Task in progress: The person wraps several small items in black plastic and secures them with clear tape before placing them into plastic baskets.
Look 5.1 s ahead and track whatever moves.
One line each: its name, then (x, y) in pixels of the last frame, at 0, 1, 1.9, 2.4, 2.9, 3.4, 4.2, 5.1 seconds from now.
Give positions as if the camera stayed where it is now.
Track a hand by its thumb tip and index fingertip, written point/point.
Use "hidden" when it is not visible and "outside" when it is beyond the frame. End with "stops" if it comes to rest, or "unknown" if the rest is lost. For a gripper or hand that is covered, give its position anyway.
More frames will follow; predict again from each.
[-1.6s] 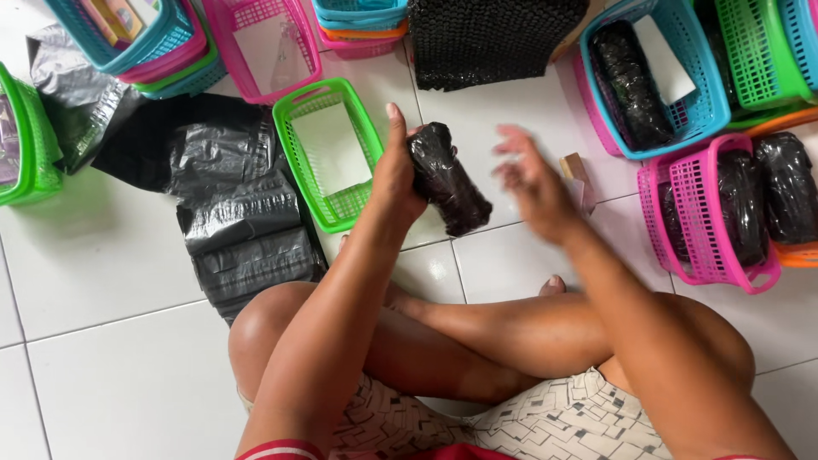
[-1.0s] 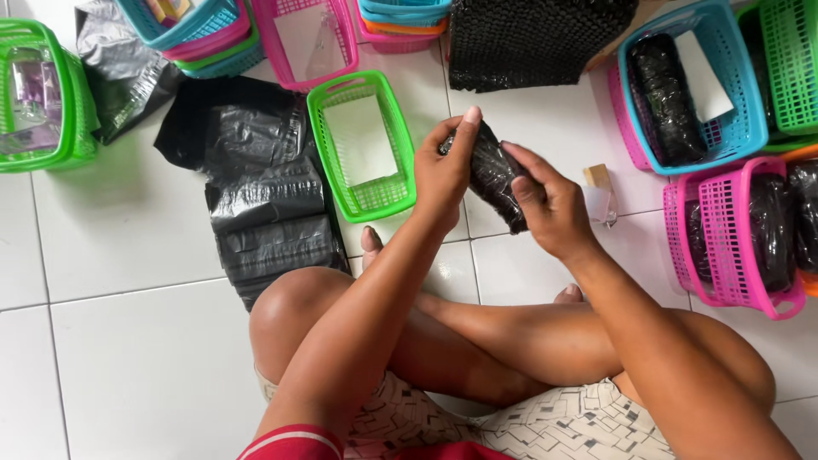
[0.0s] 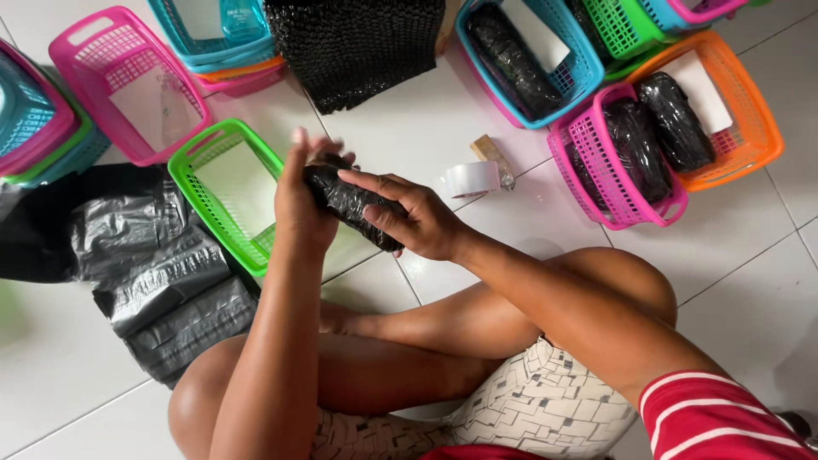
short black wrapped package: (354, 204) (261, 193) (334, 196) (701, 111) (685, 144) (694, 135) stops
green plastic basket with paper slip: (233, 194) (233, 194) (329, 183) (715, 104) (706, 124) stops
pink plastic basket with paper slip: (130, 84) (130, 84) (130, 84) (130, 84) (130, 84) (130, 84) (130, 84) (261, 168)
small clear bottle: (170, 105) (170, 105) (170, 105) (170, 105) (170, 105) (170, 105) (170, 105) (284, 178)
left hand: (297, 135)/(325, 143) outside outside/(21, 172) (79, 196)/(93, 172) (122, 160)/(128, 159) (73, 152)/(83, 148) outside outside
right hand: (367, 213)/(352, 166) (253, 210)/(268, 181) (404, 189)/(399, 191) (798, 129)/(788, 127) (783, 152)/(803, 154) (680, 100)/(674, 89) (308, 178)/(306, 168) (336, 184)/(336, 175)

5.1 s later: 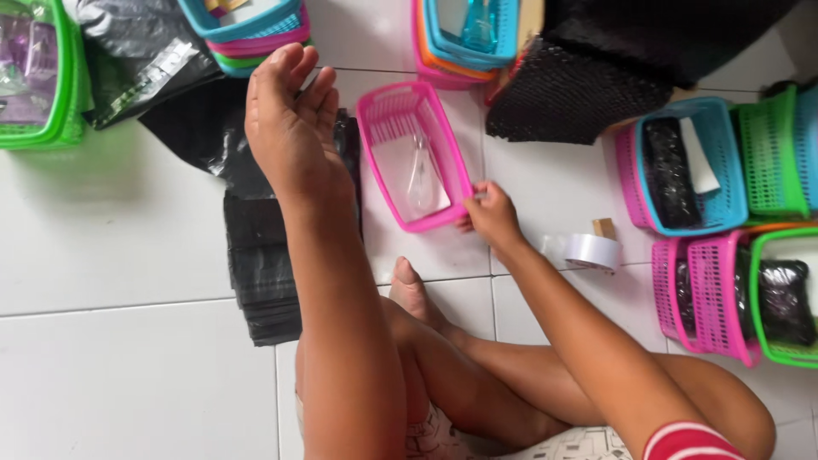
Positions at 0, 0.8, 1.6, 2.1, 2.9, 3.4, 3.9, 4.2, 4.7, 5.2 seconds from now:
pink plastic basket with paper slip: (414, 156) (456, 194) stops
small clear bottle: (421, 172) (455, 190) (671, 211) (679, 203) (578, 174) (578, 46) (528, 191) (523, 188) (528, 188) hidden
black bubble wrap supply sheet: (569, 95) (569, 95) (569, 95) (566, 97) (568, 175) (585, 128) (587, 129) (579, 127) (596, 130) (596, 120)
left hand: (282, 61)/(298, 49) (364, 71)/(372, 71) (543, 219)/(541, 202) (536, 148)/(535, 143) (527, 294)/(517, 290) (533, 229)/(534, 229) (524, 251)/(530, 238) (524, 238)/(526, 235) (537, 236)/(537, 236) (552, 179)/(554, 175)
right hand: (468, 201)/(468, 192) (428, 220)/(448, 184) (666, 232)/(657, 218) (668, 225)/(659, 196) (589, 188)/(582, 159) (581, 74)/(577, 55) (538, 207)/(525, 178) (530, 203)/(527, 175) (535, 199)/(537, 179) (554, 226)/(568, 194)

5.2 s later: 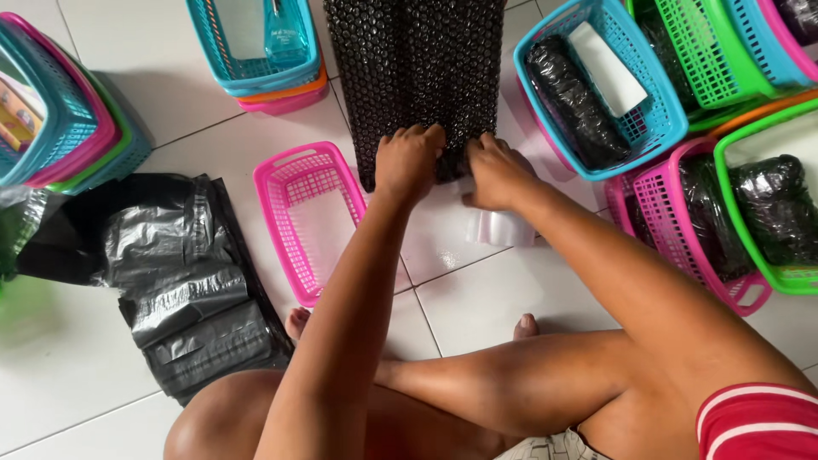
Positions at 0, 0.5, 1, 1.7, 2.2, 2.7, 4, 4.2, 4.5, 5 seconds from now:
black bubble wrap supply sheet: (419, 83) (410, 86) (422, 87) (427, 71) (427, 70) (421, 68) (422, 65) (420, 67) (421, 67) (427, 67)
long black bubble wrap bundle: (438, 166) (424, 164) (429, 161) (428, 135) (427, 145) (420, 143) (419, 137) (410, 137) (415, 144) (421, 151)
left hand: (436, 153)/(436, 149) (427, 142)/(415, 138) (412, 190)/(415, 159) (402, 144)/(387, 124) (401, 155)/(404, 136) (391, 130)/(377, 141) (386, 137)/(368, 137) (386, 155)/(375, 131) (387, 145)/(361, 161) (412, 166)/(407, 132)
right hand: (461, 202)/(472, 158) (442, 171)/(437, 157) (442, 173)/(434, 151) (481, 135)/(463, 120) (459, 158)/(453, 131) (467, 138)/(451, 120) (480, 132)/(466, 110) (464, 143)/(439, 118) (447, 157)/(439, 116) (438, 164)/(439, 135)

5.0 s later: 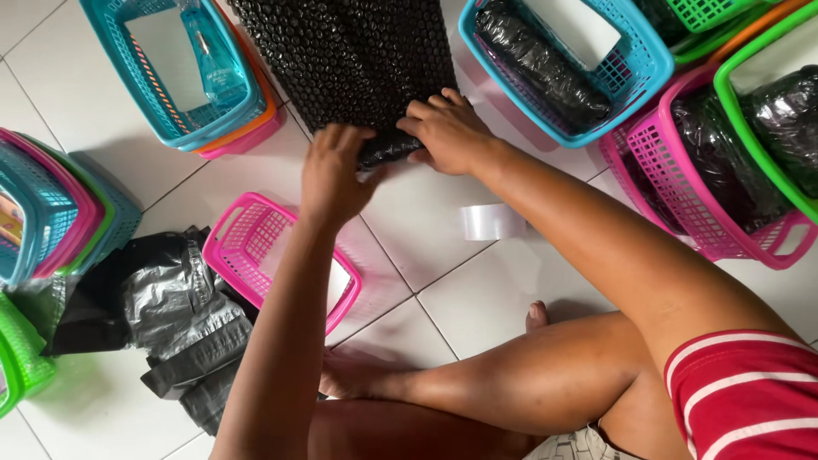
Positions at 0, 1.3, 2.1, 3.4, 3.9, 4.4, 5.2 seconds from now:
black bubble wrap supply sheet: (350, 66) (359, 72) (350, 103) (342, 89) (339, 73) (327, 92) (312, 102)
long black bubble wrap bundle: (386, 148) (396, 147) (389, 153) (399, 158) (396, 127) (412, 164) (397, 179)
small knife with tan handle: hidden hidden hidden hidden (522, 169) (493, 107) (337, 116)
left hand: (379, 167)/(364, 133) (366, 171)/(367, 149) (367, 178)/(361, 150) (365, 160)/(352, 152) (391, 148)/(386, 120) (402, 172)/(389, 147) (415, 195)/(392, 154)
right hand: (409, 157)/(404, 125) (437, 141)/(431, 124) (426, 161)/(413, 131) (437, 131)/(440, 120) (515, 182)/(531, 147) (522, 111)/(510, 75) (347, 138)/(347, 122)

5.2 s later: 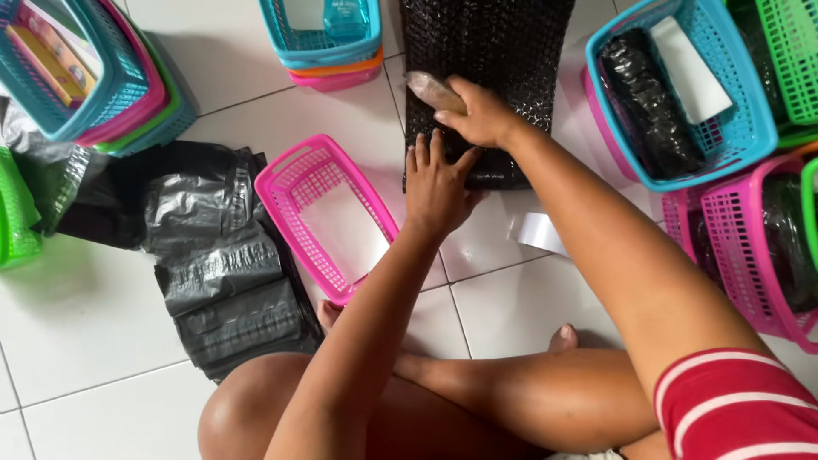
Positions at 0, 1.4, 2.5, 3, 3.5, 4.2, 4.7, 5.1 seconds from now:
black bubble wrap supply sheet: (486, 64) (494, 86) stops
long black bubble wrap bundle: (473, 171) (479, 198) (477, 185) (459, 252) (395, 215) (431, 230) (420, 213) (448, 230)
roll of clear tape: (542, 233) (542, 233) (542, 233) (542, 233) (530, 227) (522, 260) (530, 227) (536, 270)
small knife with tan handle: (437, 93) (573, 135) hidden hidden hidden hidden hidden hidden
left hand: (484, 192)/(478, 146) (485, 242)/(466, 194) (474, 208)/(462, 181) (477, 279)/(447, 243) (412, 212)/(419, 219) (449, 267)/(475, 216) (443, 238)/(454, 222) (474, 240)/(458, 233)
right hand: (439, 117)/(442, 102) (585, 147)/(588, 143) (482, 206)/(481, 156) (511, 260)/(512, 184) (517, 250)/(530, 206) (515, 289)/(509, 206) (551, 221)/(562, 209) (535, 235)/(538, 226)

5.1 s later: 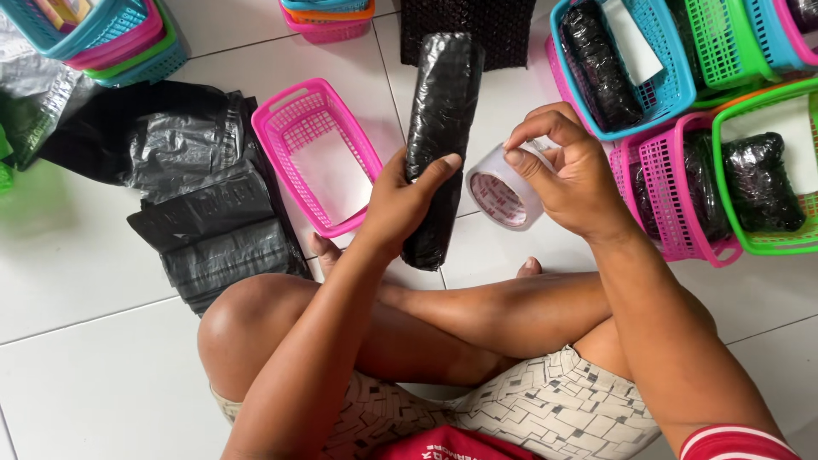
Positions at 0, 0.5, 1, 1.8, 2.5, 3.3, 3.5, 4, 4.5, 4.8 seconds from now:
long black bubble wrap bundle: (437, 151) (450, 181) (458, 173) (462, 166) (458, 160) (452, 171) (450, 160) (424, 195) (418, 218) (452, 229)
roll of clear tape: (509, 187) (490, 228) (491, 210) (491, 190) (494, 180) (505, 170) (498, 188) (492, 219) (550, 184) (566, 190)
left hand: (460, 155)/(444, 158) (453, 227)/(429, 188) (479, 215)/(436, 181) (432, 145)/(456, 174) (453, 162)/(442, 143) (439, 147)/(431, 158) (469, 172)/(441, 146) (447, 207)/(415, 178) (441, 234)/(410, 221) (450, 259)/(463, 237)
right hand: (510, 147)/(512, 139) (461, 202)/(457, 191) (462, 185)/(489, 152) (457, 189)/(478, 177) (471, 189)/(502, 185) (467, 179)/(515, 177) (488, 203)/(504, 186) (484, 247)/(499, 221) (528, 229)/(559, 196) (561, 218)/(590, 191)

